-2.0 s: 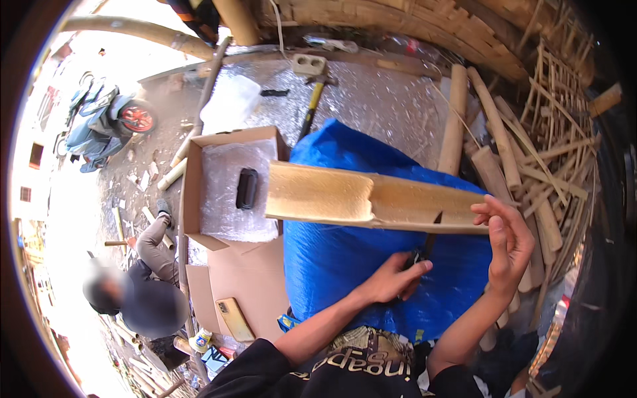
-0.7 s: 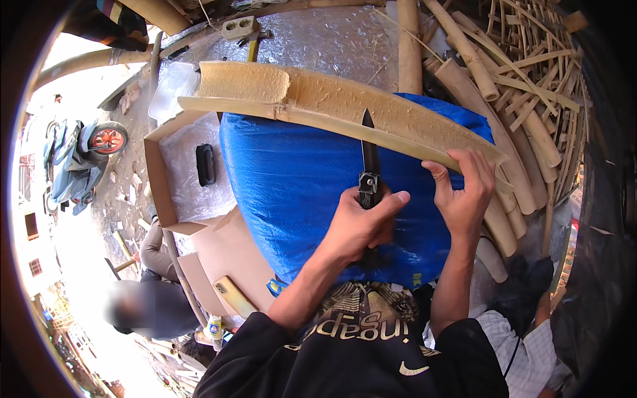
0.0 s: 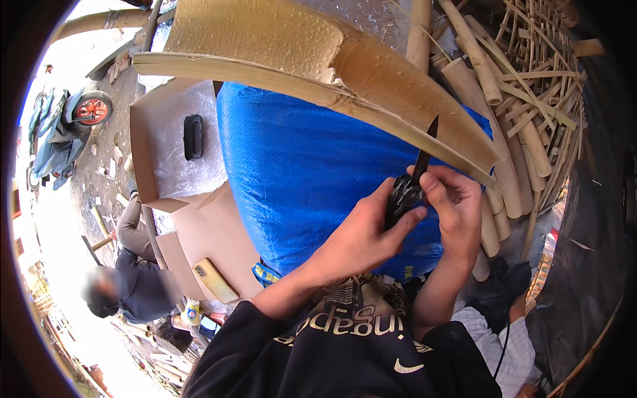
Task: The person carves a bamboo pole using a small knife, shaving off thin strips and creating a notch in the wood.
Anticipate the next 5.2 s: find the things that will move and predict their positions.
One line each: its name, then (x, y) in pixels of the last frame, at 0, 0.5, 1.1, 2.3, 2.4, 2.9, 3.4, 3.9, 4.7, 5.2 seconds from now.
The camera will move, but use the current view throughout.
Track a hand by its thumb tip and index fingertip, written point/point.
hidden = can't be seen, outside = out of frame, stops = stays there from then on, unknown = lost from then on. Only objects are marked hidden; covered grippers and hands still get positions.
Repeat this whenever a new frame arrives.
black folding knife: (408, 189) (450, 130) (419, 32) (376, 22) (375, 20) (334, 0) outside (292, 9) (328, 5) (323, 6)
split bamboo half: (343, 75) (473, 57) outside outside outside outside outside outside outside outside
short round bamboo pole: (473, 50) (473, 50) hidden (471, 51) (468, 53) (478, 39) (516, 38) outside outside outside
left hand: (425, 210)/(411, 205) (488, 152)/(458, 169) (450, 69)/(407, 65) (367, 39)/(351, 39) (380, 41)/(352, 35) (357, 15)/(314, 21) (328, 12)/(292, 14) (332, 18)/(292, 19) (334, 29)/(301, 24) (316, 3)/(320, 1)
right hand: (424, 173)/(418, 174) (542, 167)/(533, 123) outside (464, 82)/(488, 93) (463, 76)/(479, 92) (489, 81)/(471, 78) (462, 101)/(461, 91) (385, 83)/(395, 92) (383, 71)/(391, 73) (406, 78)/(418, 71)

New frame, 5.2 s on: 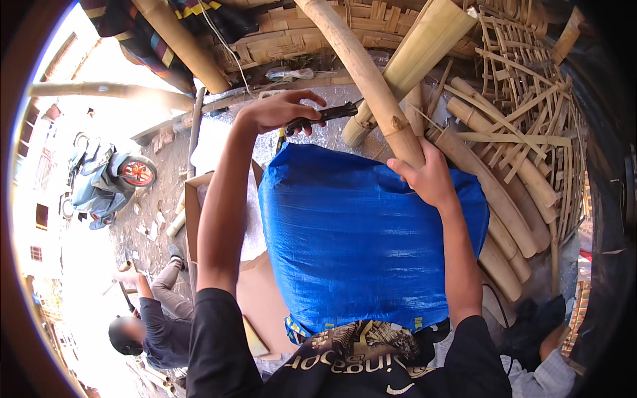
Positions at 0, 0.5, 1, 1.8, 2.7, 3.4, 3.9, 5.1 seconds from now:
black folding knife: (326, 114) (346, 120) (356, 137) (338, 140) (355, 112) (368, 130) (358, 117) (324, 97)
split bamboo half: (413, 65) (433, 81) (441, 87) (397, 81) (419, 81) (438, 86) (434, 87) (416, 93)
short round bamboo pole: (366, 78) (528, 52) (585, 138) (544, 60) (538, 85) (541, 96) (394, 124) (386, 129)
left hand: (320, 115)/(324, 109) (337, 133)/(343, 116) (338, 141)/(351, 130) (327, 131)/(334, 129) (351, 87)/(340, 73) (336, 93)/(343, 123) (327, 83)/(360, 118) (339, 68)/(352, 86)
right hand: (391, 163)/(403, 153) (470, 83)/(488, 69) (517, 48)/(528, 35) (561, 52)/(535, 75) (549, 97)/(546, 126) (535, 145)/(537, 152) (408, 194)/(418, 200) (384, 161)/(390, 179)

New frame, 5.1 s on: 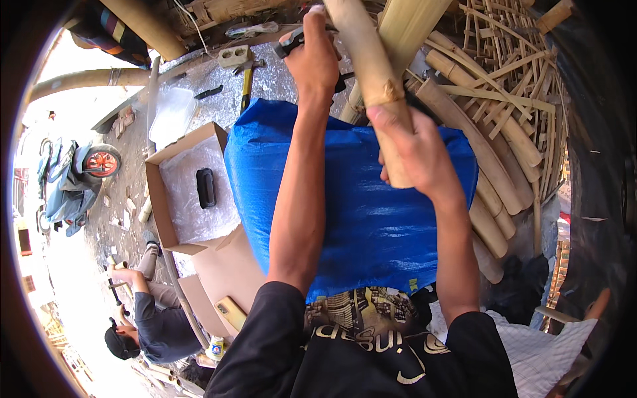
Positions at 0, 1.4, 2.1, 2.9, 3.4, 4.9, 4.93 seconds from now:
black folding knife: (297, 42) (291, 39) (319, 24) (272, 38) (257, 54) (252, 69) (255, 68)
split bamboo half: (406, 38) (393, 36) (422, 21) (389, 4) (382, 20) (346, 62) (345, 60)
short round bamboo pole: (373, 75) (353, 79) (370, 52) (359, 42) (364, 70) (336, 126) (342, 126)
left hand: (316, 9)/(330, 30) (314, 8)/(328, 28) (356, 11)/(348, 9) (302, 17)/(290, 16) (279, 24)/(279, 26) (267, 42)/(266, 47) (266, 35)/(266, 41)
right hand: (374, 109)/(377, 132) (359, 123)/(370, 142) (381, 111)/(388, 137) (349, 101)/(375, 112) (361, 128)/(382, 132) (354, 168)/(366, 179) (361, 163)/(372, 176)

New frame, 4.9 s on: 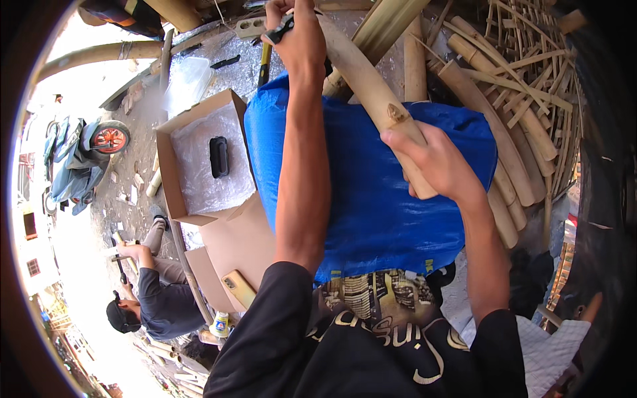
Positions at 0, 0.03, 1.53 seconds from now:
black folding knife: (283, 30) (286, 29) (361, 31)
split bamboo half: (380, 32) (380, 29) (458, 13)
short round bamboo pole: (370, 92) (376, 92) (538, 38)
left hand: (301, 4)/(298, 10) outside/(299, 4) outside/(332, 2)
right hand: (388, 135)/(396, 150) (396, 130)/(403, 146) (494, 27)/(484, 17)

